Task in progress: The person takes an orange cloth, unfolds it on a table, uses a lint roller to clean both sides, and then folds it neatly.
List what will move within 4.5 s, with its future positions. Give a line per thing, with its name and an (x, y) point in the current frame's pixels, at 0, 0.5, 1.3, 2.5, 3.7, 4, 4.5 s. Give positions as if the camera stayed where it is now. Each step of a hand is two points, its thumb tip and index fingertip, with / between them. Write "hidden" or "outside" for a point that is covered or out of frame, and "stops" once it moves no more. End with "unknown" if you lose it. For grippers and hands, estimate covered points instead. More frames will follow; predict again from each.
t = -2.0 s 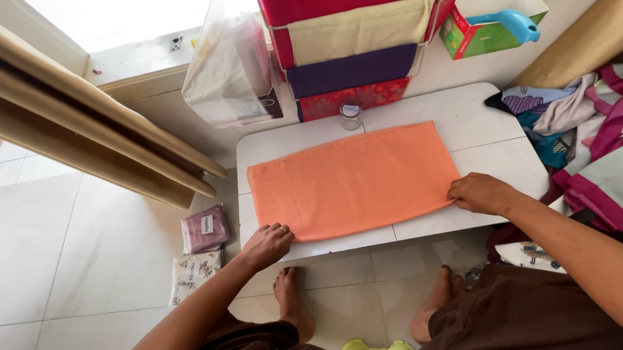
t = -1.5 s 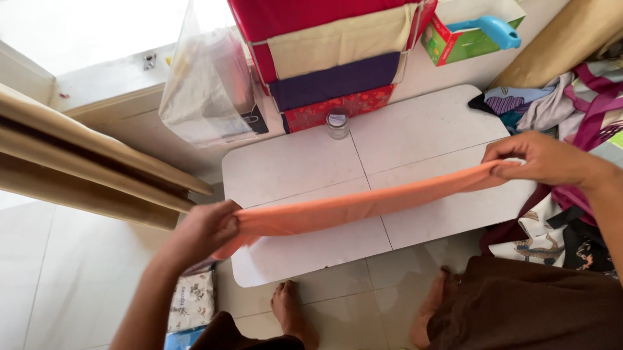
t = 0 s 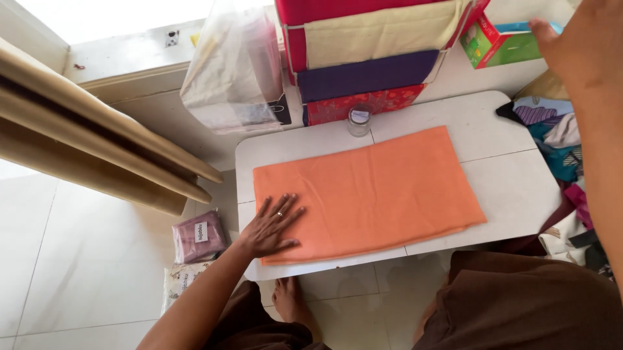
blue-handled lint roller: (521, 28) (580, 2) (459, 227) (458, 191) (352, 216) (480, 204) (394, 225)
left hand: (299, 245)/(303, 209) (282, 261)/(290, 227) (284, 256)/(286, 221) (274, 255)/(271, 213) (271, 264)/(268, 216) (271, 264)/(267, 213) (271, 251)/(268, 215)
right hand: (538, 17)/outside (588, 14)/outside (479, 222)/(480, 214) (488, 196)/(468, 181) (373, 215)/(358, 207) (506, 204)/(486, 195) (416, 225)/(402, 215)

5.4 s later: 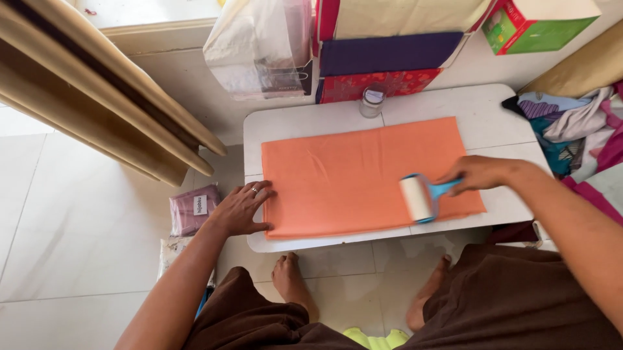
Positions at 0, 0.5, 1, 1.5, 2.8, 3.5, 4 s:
blue-handled lint roller: (428, 194) (436, 158) (300, 159) (336, 151) (447, 155) (417, 161) (279, 165)
left hand: (273, 227)/(272, 197) (269, 227)/(272, 193) (276, 223)/(268, 203) (274, 223)/(270, 207) (279, 210)/(275, 195) (268, 215)/(263, 194) (268, 208)/(261, 201)
right hand: (452, 196)/(443, 190) (457, 162)/(448, 151) (314, 158)/(305, 152) (355, 150)/(344, 144) (467, 161)/(472, 152) (449, 169)/(432, 154) (292, 162)/(290, 157)

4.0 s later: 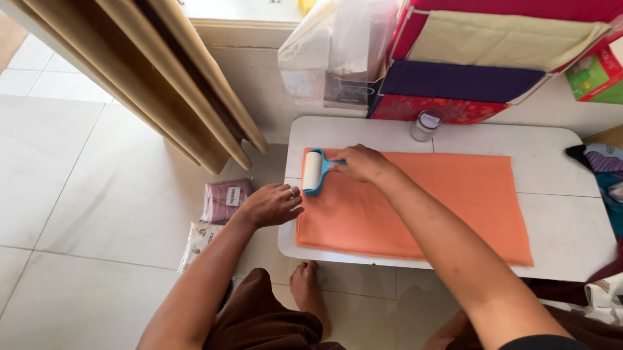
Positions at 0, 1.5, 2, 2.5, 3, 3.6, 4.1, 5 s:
orange cloth: (419, 202) (417, 189) (407, 191) (404, 201) stops
blue-handled lint roller: (320, 169) (357, 210) (381, 214) (547, 227) (377, 229) (393, 233) (585, 187) outside
left hand: (302, 208)/(297, 201) (294, 206)/(307, 190) (296, 231)/(301, 203) (301, 241)/(301, 200) (295, 205)/(302, 186) (305, 229)/(311, 202) (305, 231)/(310, 201) (307, 246)/(310, 217)
right hand: (335, 169)/(332, 163) (371, 212)/(366, 206) (400, 217)/(393, 212) (568, 236)/(566, 228) (392, 233)/(391, 230) (411, 235)/(406, 232) (617, 222)/(619, 190) (486, 247)/(489, 213)

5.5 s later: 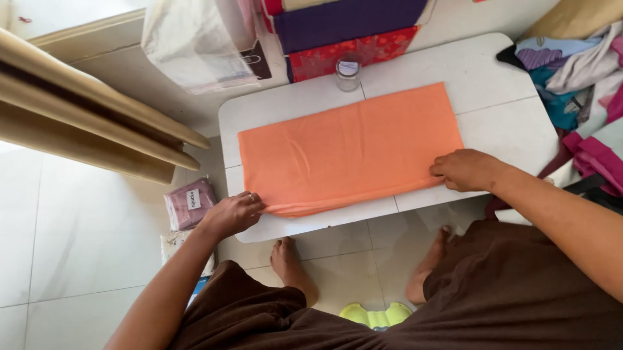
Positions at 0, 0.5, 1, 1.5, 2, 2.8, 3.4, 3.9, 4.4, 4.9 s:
left hand: (259, 211)/(256, 211) (256, 207)/(250, 207) (256, 204)/(253, 202) (256, 204)/(253, 202) (255, 206)/(252, 205) (245, 194)/(247, 197) (245, 150)/(244, 156) (242, 146)/(239, 153) (276, 179)/(271, 158) (250, 197)/(254, 189)
right hand: (449, 180)/(445, 176) (446, 172)/(442, 170) (460, 156)/(455, 150) (464, 168)/(463, 168) (456, 175)/(461, 172) (468, 152)/(466, 158) (445, 129)/(449, 129) (443, 120)/(445, 119) (431, 156)/(428, 131) (458, 156)/(450, 150)

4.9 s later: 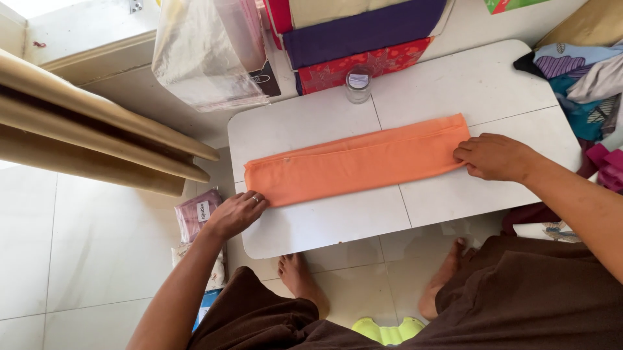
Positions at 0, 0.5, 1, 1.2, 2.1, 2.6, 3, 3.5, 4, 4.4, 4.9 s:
orange cloth: (358, 160) (356, 171) (353, 171) (356, 175) (357, 172) (372, 171) (359, 173) (366, 171) (352, 176) (359, 175) (357, 171)
blue-handled lint roller: hidden outside outside outside (448, 151) (304, 192) (264, 197) (258, 200) (374, 162) (479, 147) (452, 152)
left hand: (260, 209)/(263, 201) (264, 211)/(263, 196) (265, 212)/(259, 191) (265, 212)/(260, 191) (265, 213)/(261, 194) (244, 195)/(245, 190) (240, 197)/(245, 183) (241, 197)/(245, 190) (260, 214)/(262, 193) (259, 211)/(263, 188) (266, 208)/(265, 194)
right hand: (472, 166)/(464, 159) (490, 86)/(507, 61) outside (539, 38)/outside (479, 155)/(467, 138) (324, 188)/(310, 176) (285, 193)/(269, 184) (278, 196)/(263, 187) (400, 160)/(382, 149) (513, 150)/(493, 134) (475, 155)/(479, 147)

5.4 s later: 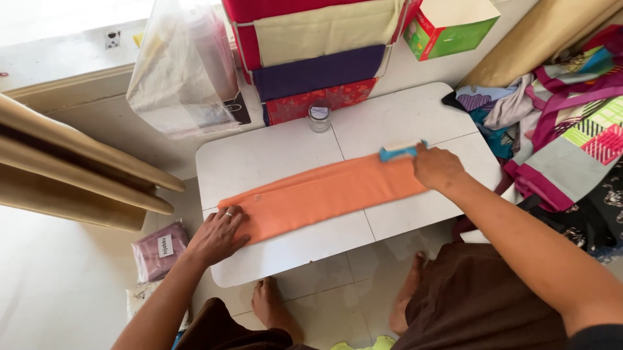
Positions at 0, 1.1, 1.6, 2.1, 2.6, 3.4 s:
blue-handled lint roller: (403, 152) (395, 178) (281, 210) (260, 213) (412, 163) (229, 215)
left hand: (246, 238)/(241, 221) (241, 238)/(234, 217) (223, 231)/(225, 214) (220, 239)/(223, 218) (207, 236)/(219, 214) (207, 228)/(214, 202)
right hand: (419, 160)/(424, 151) (419, 176)/(404, 167) (292, 207)/(288, 199) (273, 208)/(268, 201) (427, 161)/(432, 153) (238, 215)/(245, 205)

